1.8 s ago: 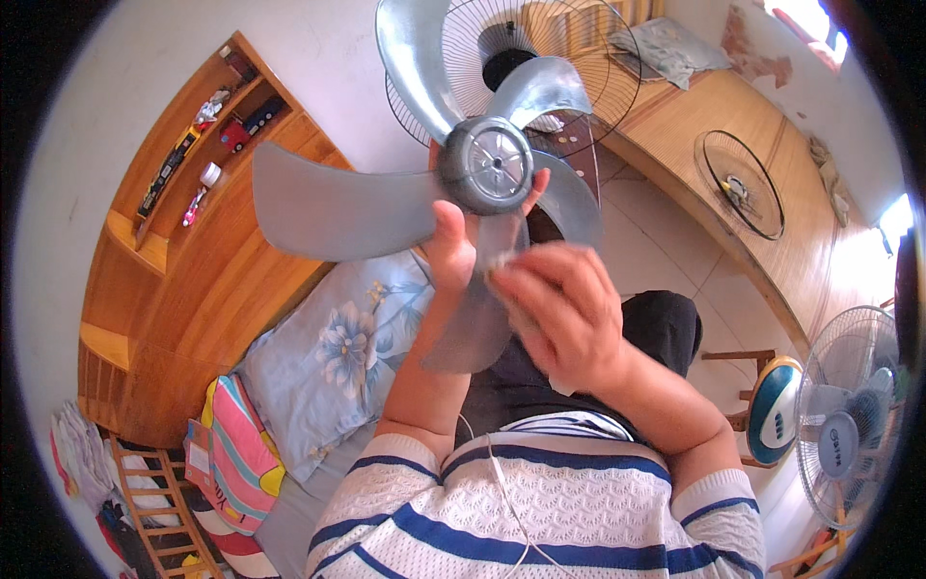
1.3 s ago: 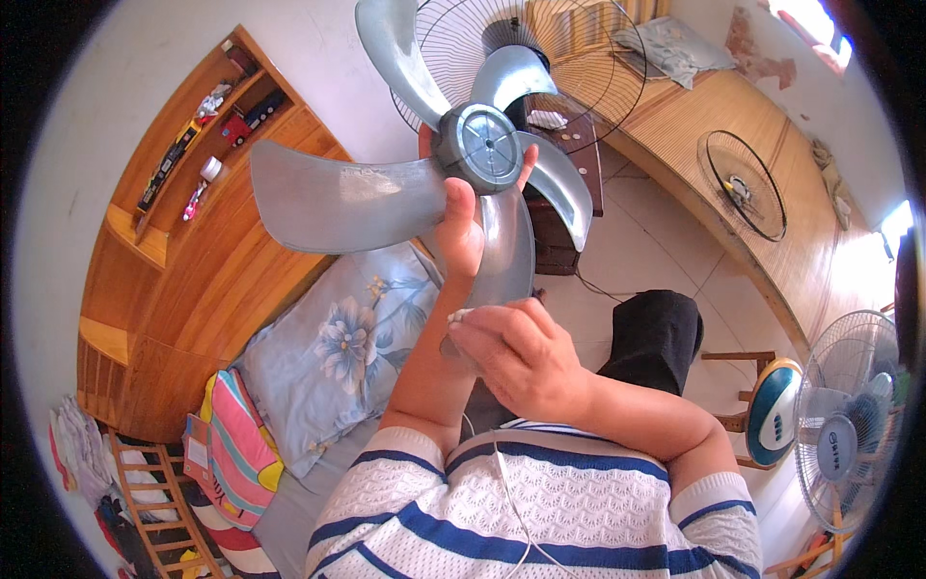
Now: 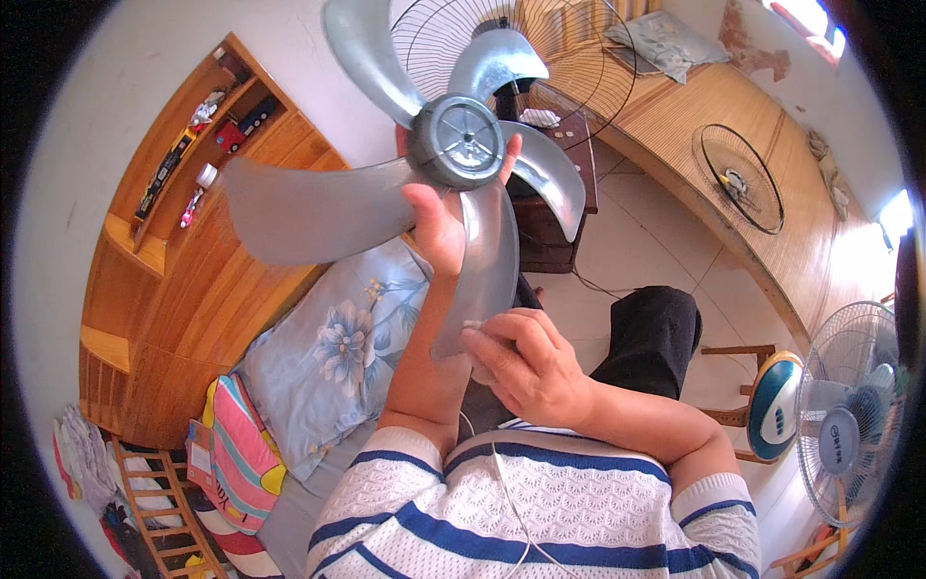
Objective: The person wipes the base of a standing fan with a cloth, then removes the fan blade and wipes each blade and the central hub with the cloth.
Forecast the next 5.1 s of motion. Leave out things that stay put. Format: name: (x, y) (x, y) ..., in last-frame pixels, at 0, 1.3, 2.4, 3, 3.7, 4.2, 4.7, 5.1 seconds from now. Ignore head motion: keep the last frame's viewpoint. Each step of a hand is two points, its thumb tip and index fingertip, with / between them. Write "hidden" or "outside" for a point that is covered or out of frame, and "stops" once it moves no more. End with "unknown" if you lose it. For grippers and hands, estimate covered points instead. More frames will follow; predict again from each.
gray five-blade fan propeller: (459, 142) (509, 154) (493, 172) (491, 181) (495, 182) (505, 183) (481, 164) (490, 167)
beige cloth: (480, 355) hidden (643, 289) (556, 341) (539, 357) (508, 274) (501, 285) (495, 295)
left hand: (394, 196)/(406, 114) (426, 170)/(486, 116) (390, 178)/(479, 130) (426, 173)/(458, 129) (490, 203)/(456, 136) (483, 194)/(446, 132) (481, 185)/(428, 119) (492, 181)/(438, 116)
right hand: (483, 367)/(464, 343) (509, 359)/(492, 345) (633, 269)/(607, 244) (547, 302)/(523, 288) (524, 326)/(499, 311) (522, 292)/(503, 251) (510, 344)/(492, 318) (505, 316)/(486, 275)

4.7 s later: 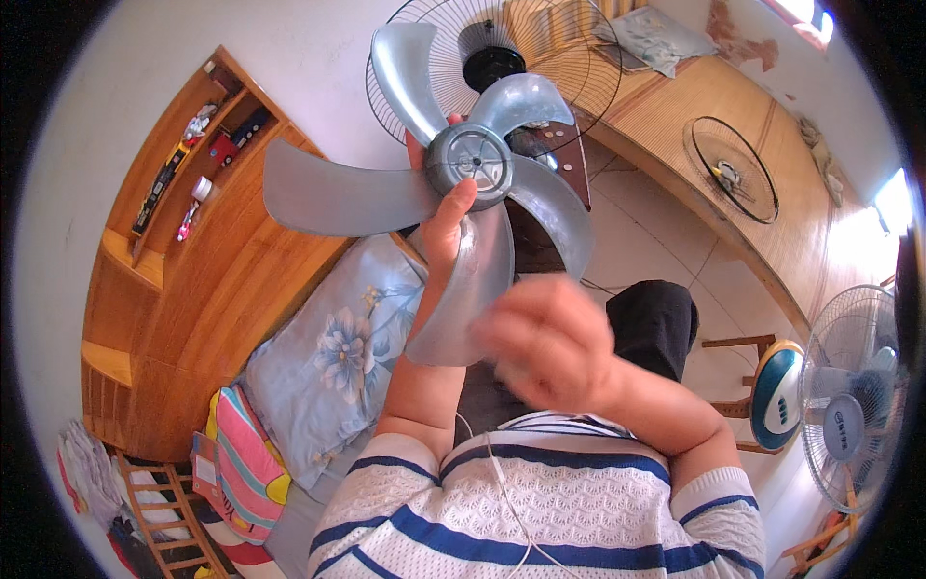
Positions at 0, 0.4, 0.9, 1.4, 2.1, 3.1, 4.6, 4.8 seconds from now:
gray five-blade fan propeller: (470, 166) (479, 168) (439, 158) (404, 155) (409, 166) (448, 180) (476, 176) (502, 179)
beige cloth: (494, 286) (488, 295) (504, 315) (519, 332) (544, 280) (540, 339) (543, 266) (504, 256)
left hand: (470, 187)/(416, 124) (481, 183)/(426, 121) (445, 170)/(384, 124) (419, 170)/(327, 142) (429, 179)/(321, 160) (435, 199)/(411, 141) (441, 194)/(454, 150) (466, 201)/(472, 161)
right hand: (504, 343)/(484, 318) (500, 316)/(478, 276) (512, 362)/(496, 330) (518, 344)/(505, 307) (546, 306)/(528, 267) (553, 339)/(524, 312) (554, 292)/(538, 253) (517, 273)/(505, 238)

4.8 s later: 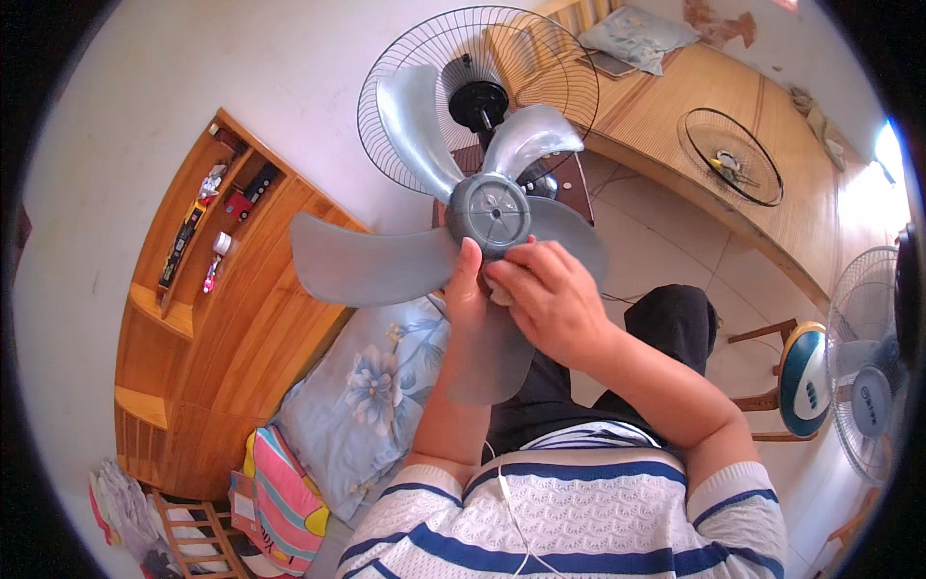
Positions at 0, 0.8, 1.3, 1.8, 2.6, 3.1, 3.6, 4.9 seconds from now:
gray five-blade fan propeller: (491, 214) (474, 217) (466, 208) (492, 220) (442, 204) (447, 205) (440, 212) (467, 227)
beige cloth: (499, 287) (517, 333) (462, 367) (502, 303) (500, 383) (559, 349) (531, 387) (637, 304)
left hand: (457, 241)/(462, 200) (455, 232)/(443, 197) (440, 222)/(438, 191) (456, 232)/(458, 196) (408, 230)/(399, 190) (424, 231)/(403, 190) (402, 235)/(406, 196) (430, 248)/(447, 199)
right hand: (515, 301)/(496, 270) (518, 341)/(494, 318) (490, 387)/(465, 366) (519, 313)/(500, 287) (511, 388)/(493, 365) (492, 413)/(468, 395) (551, 391)/(526, 372) (634, 281)/(623, 259)

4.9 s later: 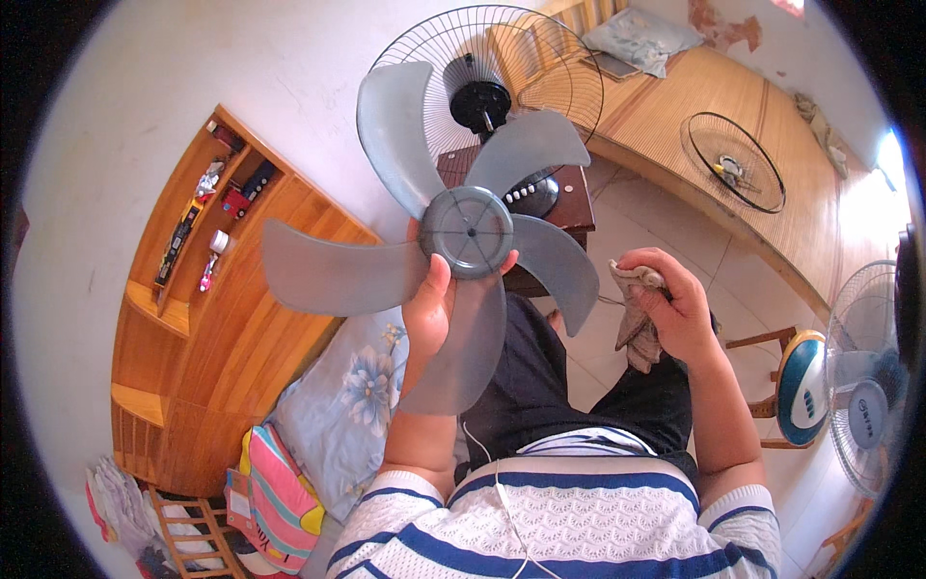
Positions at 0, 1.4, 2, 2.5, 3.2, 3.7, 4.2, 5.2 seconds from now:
gray five-blade fan propeller: (467, 232) (547, 283) (559, 307) (555, 304) (524, 300) (493, 277) (522, 253) (533, 254)
beige cloth: (638, 314) (584, 84) (550, 92) (536, 122) (625, 172) (690, 214) (546, 243) (507, 280)
left hand: (429, 253)/(447, 202) (527, 322)/(516, 236) (534, 351)/(533, 254) (529, 351)/(527, 255) (486, 356)/(465, 255) (450, 305)/(451, 231) (482, 284)/(489, 212) (541, 311)/(513, 220)
right hand: (636, 290)/(625, 268) (586, 95)/(573, 55) (556, 105)/(547, 66) (544, 144)/(533, 103) (630, 195)/(627, 153) (688, 208)/(690, 190) (552, 265)/(544, 228) (536, 315)/(515, 285)

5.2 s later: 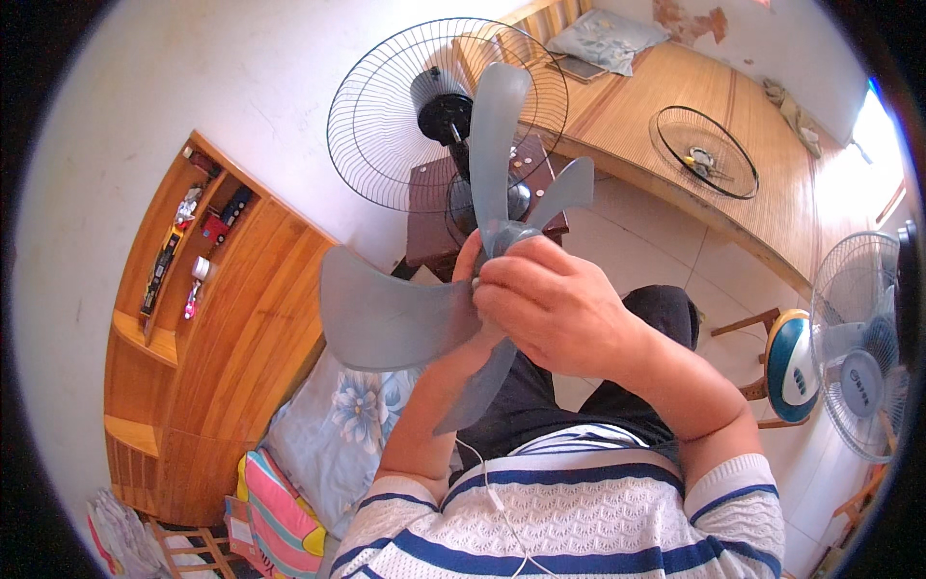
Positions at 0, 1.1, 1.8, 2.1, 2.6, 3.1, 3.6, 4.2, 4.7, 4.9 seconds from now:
gray five-blade fan propeller: (503, 261) (484, 277) (463, 250) (470, 247) (485, 254) (488, 256) (486, 258) (506, 287) (499, 287) (474, 269)
beige cloth: (479, 288) (554, 260) (532, 279) (488, 325) (499, 285) (498, 315) (487, 321) (538, 252) (551, 250) (566, 252)
left hand: (515, 316)/(482, 230) (464, 316)/(445, 234) (420, 281)/(420, 225) (438, 288)/(417, 226) (518, 306)/(453, 223) (515, 294)/(450, 225) (516, 297)/(457, 225) (519, 330)/(499, 241) (497, 336)/(477, 235) (479, 322)/(456, 222)
right hand: (511, 320)/(487, 293) (566, 270)/(548, 243) (525, 291)/(521, 262) (500, 334)/(487, 308) (511, 306)/(487, 264) (515, 330)/(491, 298) (511, 332)/(492, 302) (546, 262)/(524, 233) (560, 264)/(539, 237) (567, 269)/(556, 238)

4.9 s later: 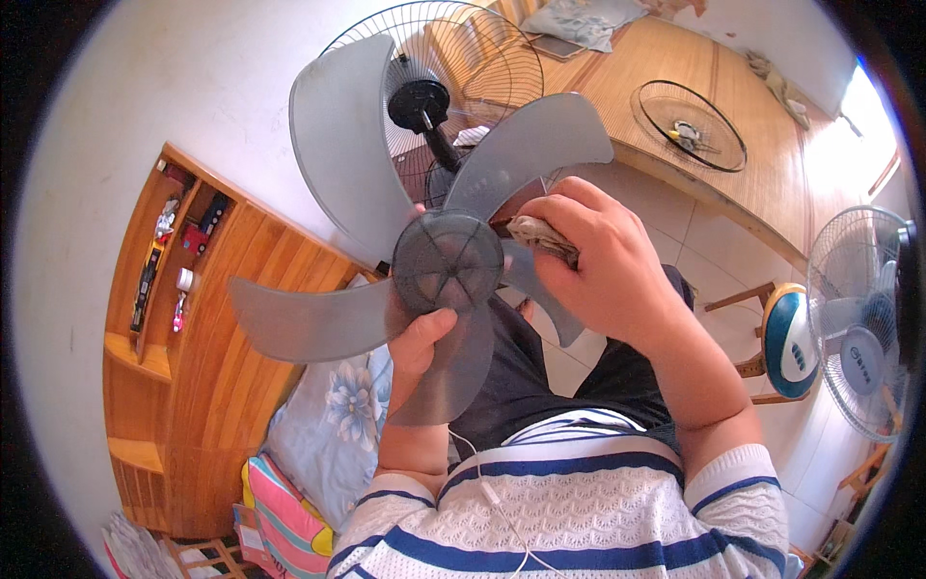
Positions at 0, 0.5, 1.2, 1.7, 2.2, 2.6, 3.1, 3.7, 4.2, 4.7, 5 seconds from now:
gray five-blade fan propeller: (447, 263) (438, 240) (409, 225) (457, 218) (472, 206) (500, 152) (434, 215) (426, 208) (427, 221) (396, 228) (414, 213)
beige cloth: (543, 239) (509, 286) (485, 382) (537, 304) (543, 306) (567, 283) (513, 325) (515, 268) (480, 292) (476, 309) (517, 322)
left hand: (455, 319)/(426, 214) (446, 280)/(406, 202) (402, 244)/(379, 207) (490, 240)/(451, 176) (493, 274)/(466, 184) (479, 274)/(478, 250) (464, 245)/(411, 198) (399, 242)/(393, 172) (404, 264)/(395, 188) (356, 274)/(361, 191) (346, 266)/(391, 171)
right hand: (545, 257)/(531, 225) (505, 304)/(496, 263) (492, 388)/(470, 361) (509, 315)/(522, 251) (551, 242)/(526, 221) (591, 208)/(538, 226) (527, 253)/(496, 279) (517, 303)/(500, 264) (481, 329)/(458, 299) (494, 335)/(471, 305) (528, 345)/(502, 310)

